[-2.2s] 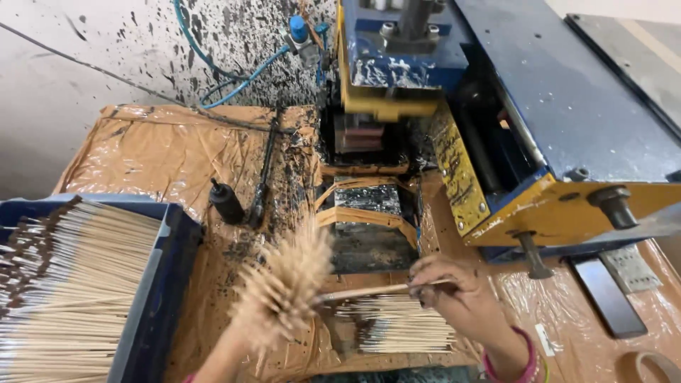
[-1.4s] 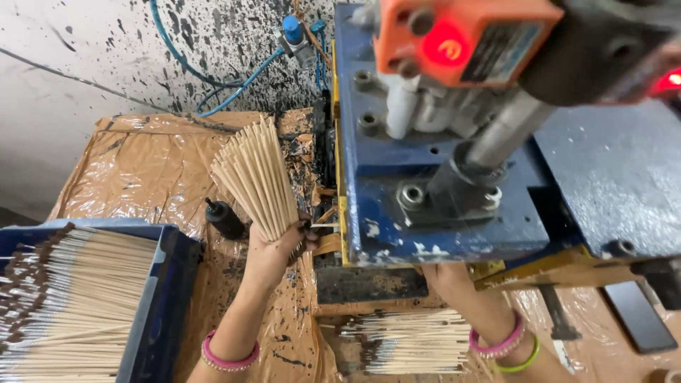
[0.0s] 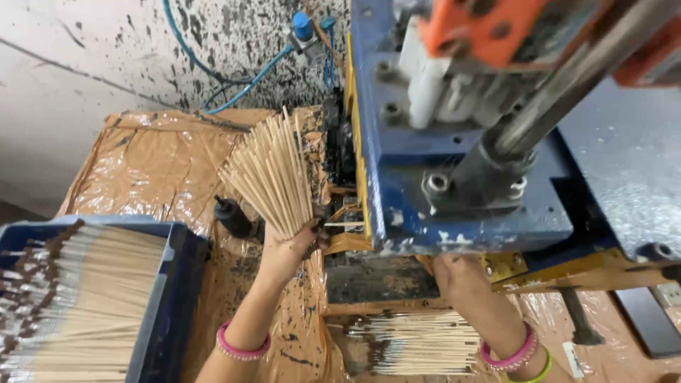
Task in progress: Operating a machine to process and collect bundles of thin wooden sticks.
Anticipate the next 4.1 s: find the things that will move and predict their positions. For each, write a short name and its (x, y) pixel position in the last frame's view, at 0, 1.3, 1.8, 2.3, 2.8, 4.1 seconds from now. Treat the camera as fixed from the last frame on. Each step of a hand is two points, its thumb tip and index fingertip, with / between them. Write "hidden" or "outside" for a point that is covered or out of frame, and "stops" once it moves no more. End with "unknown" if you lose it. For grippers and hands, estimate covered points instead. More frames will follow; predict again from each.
fanned bundle of thin wooden sticks: (273, 179) (273, 177) (270, 175) (331, 313) (265, 177) (261, 197)
thin wooden stick: hidden (369, 224) (335, 216) hidden hidden hidden
left hand: (311, 225)/(315, 212) (309, 223)/(313, 214) (308, 221)/(311, 213) (321, 322)/(315, 305) (304, 223)/(307, 213) (295, 246)/(295, 226)
right hand: (436, 254)/(425, 243) (429, 243)/(415, 218) (449, 245)/(445, 249) (464, 300)/(461, 276) (437, 237)/(419, 216) (424, 263)/(410, 247)

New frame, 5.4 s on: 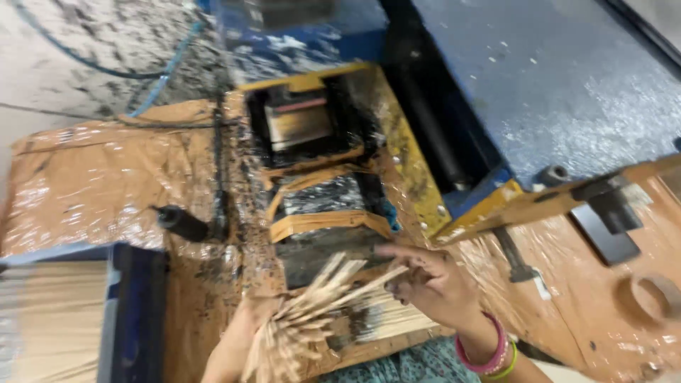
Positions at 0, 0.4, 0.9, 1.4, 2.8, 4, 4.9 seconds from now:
fanned bundle of thin wooden sticks: hidden (182, 210) (207, 203) (165, 330) (157, 306) (210, 197) (230, 298)
thin wooden stick: (367, 287) (301, 234) (284, 237) hidden hidden hidden hidden
right hand: (404, 285)/(394, 254) (371, 241)/(343, 219) (400, 244)/(387, 231) (465, 263)/(462, 260) (456, 252)/(458, 249) (393, 230)/(386, 218) (387, 279)/(380, 268)

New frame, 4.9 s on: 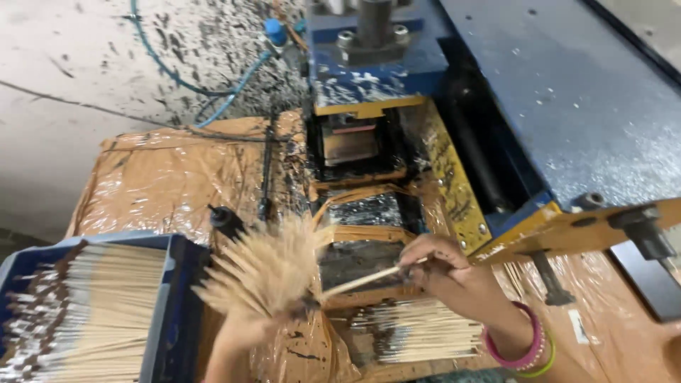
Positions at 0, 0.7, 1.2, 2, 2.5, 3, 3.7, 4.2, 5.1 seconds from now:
fanned bundle of thin wooden sticks: (266, 271) (261, 180) (255, 307) (267, 177) (206, 258) (239, 225) (269, 177) (242, 306) (267, 175)
thin wooden stick: (362, 281) (328, 219) hidden hidden hidden hidden hidden hidden hidden
thin wooden stick: hidden hidden hidden hidden hidden (356, 258) (324, 219) hidden hidden
left hand: (292, 301)/(296, 279) (305, 219)/(306, 211) (281, 295)/(299, 294) (306, 217)/(308, 206) (264, 273)/(263, 263) (280, 264)/(279, 246) (307, 218)/(307, 208) (280, 302)/(286, 300) (304, 216)/(306, 205)
right hand: (413, 275)/(408, 262) (437, 237)/(433, 230) (472, 288)/(467, 280) (428, 237)/(420, 226) (515, 269)/(516, 268) (421, 258)/(409, 247) (451, 218)/(432, 204) (468, 282)/(469, 275) (421, 233)/(408, 218)

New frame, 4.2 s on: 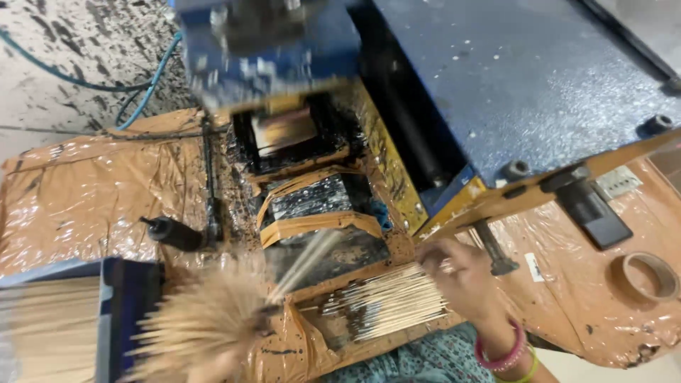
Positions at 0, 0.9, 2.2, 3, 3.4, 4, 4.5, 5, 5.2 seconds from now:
fanned bundle of thin wooden sticks: (208, 319) (207, 180) (200, 183) (170, 294) (206, 243) (214, 193) (165, 278) (174, 210) (195, 195)
thin wooden stick: hidden hidden hidden hidden (312, 257) (284, 222) hidden hidden hidden
thin wooden stick: hidden hidden hidden hidden hidden hidden hidden (293, 226) (302, 209)
left hand: (248, 308)/(255, 304) (256, 217)/(257, 204) (252, 217)/(255, 202) (238, 303)/(242, 290) (248, 284)/(250, 257) (257, 223)/(258, 210) (227, 287)/(227, 273) (232, 239)/(236, 225) (249, 226)/(250, 212)
right hand: (431, 257)/(431, 250) (382, 214)/(366, 201) (374, 206)/(352, 188) (459, 242)/(461, 235) (370, 247)/(355, 237) (384, 224)/(376, 212) (469, 240)/(469, 234) (350, 226)/(331, 215) (365, 209)/(342, 191)

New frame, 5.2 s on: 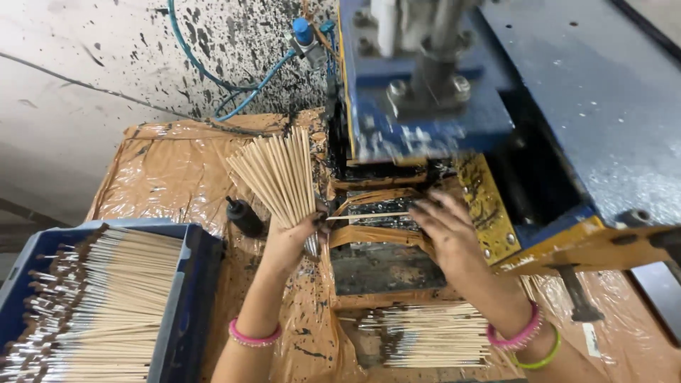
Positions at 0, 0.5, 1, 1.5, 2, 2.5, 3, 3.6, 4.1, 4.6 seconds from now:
fanned bundle of thin wooden sticks: (279, 181) (277, 183) (263, 298) (270, 180) (283, 169) (270, 283) (277, 175) (281, 182) (352, 292) (280, 178)
thin wooden stick: (369, 215) (337, 210) hidden hidden hidden hidden hidden hidden hidden hidden
thin wooden stick: hidden hidden hidden (361, 217) (335, 211) hidden hidden hidden hidden hidden
thin wooden stick: hidden hidden hidden hidden hidden (358, 275) (363, 218) hidden hidden hidden
thin wooden stick: hidden hidden hidden hidden hidden hidden hidden hidden (410, 303) (367, 214)
left hand: (316, 219)/(321, 207) (313, 226)/(316, 215) (282, 323)/(282, 308) (309, 219)/(315, 208) (315, 217)/(317, 205) (309, 304)/(312, 293) (310, 218)/(310, 205) (317, 226)/(320, 215) (333, 316)/(333, 301) (314, 214)/(316, 200)
right hand: (430, 228)/(413, 206) (442, 229)/(441, 223) (456, 295)/(455, 267) (423, 230)/(403, 214) (449, 242)/(441, 230) (476, 292)/(477, 271) (424, 233)/(409, 212) (480, 230)/(460, 213) (447, 297)/(442, 281) (430, 227)/(410, 206)

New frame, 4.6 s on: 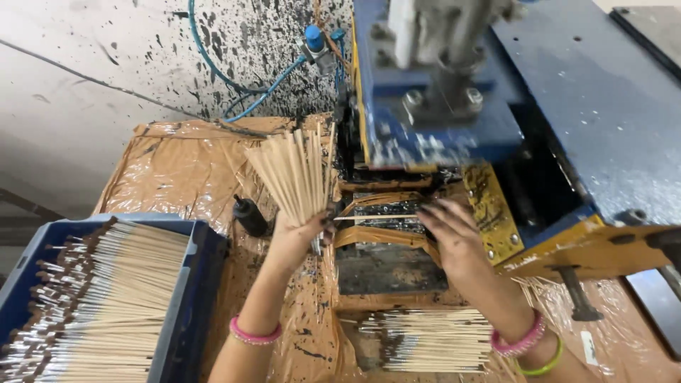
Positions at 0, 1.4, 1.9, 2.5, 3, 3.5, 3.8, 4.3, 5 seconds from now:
fanned bundle of thin wooden sticks: (293, 179) (274, 187) (294, 186) (343, 325) (287, 169) (289, 184) (220, 257) (284, 212) (292, 177)
thin wooden stick: hidden hidden hidden (401, 307) (369, 212) (346, 216) hidden hidden hidden
thin wooden stick: hidden hidden hidden hidden hidden hidden hidden (372, 251) (350, 212)
left hand: (324, 215)/(327, 201) (309, 224)/(310, 215) (325, 222)/(329, 214) (330, 337)/(338, 316) (320, 211)/(320, 196) (324, 223)/(327, 216) (275, 284)/(277, 278) (312, 249)/(316, 234) (327, 216)/(330, 214)
right hand: (438, 232)/(419, 211) (420, 243)/(398, 225) (440, 244)/(436, 238) (455, 315)/(450, 300) (433, 226)/(412, 205) (443, 234)/(439, 227) (531, 285)/(532, 278) (428, 256)/(413, 246) (441, 243)/(439, 237)

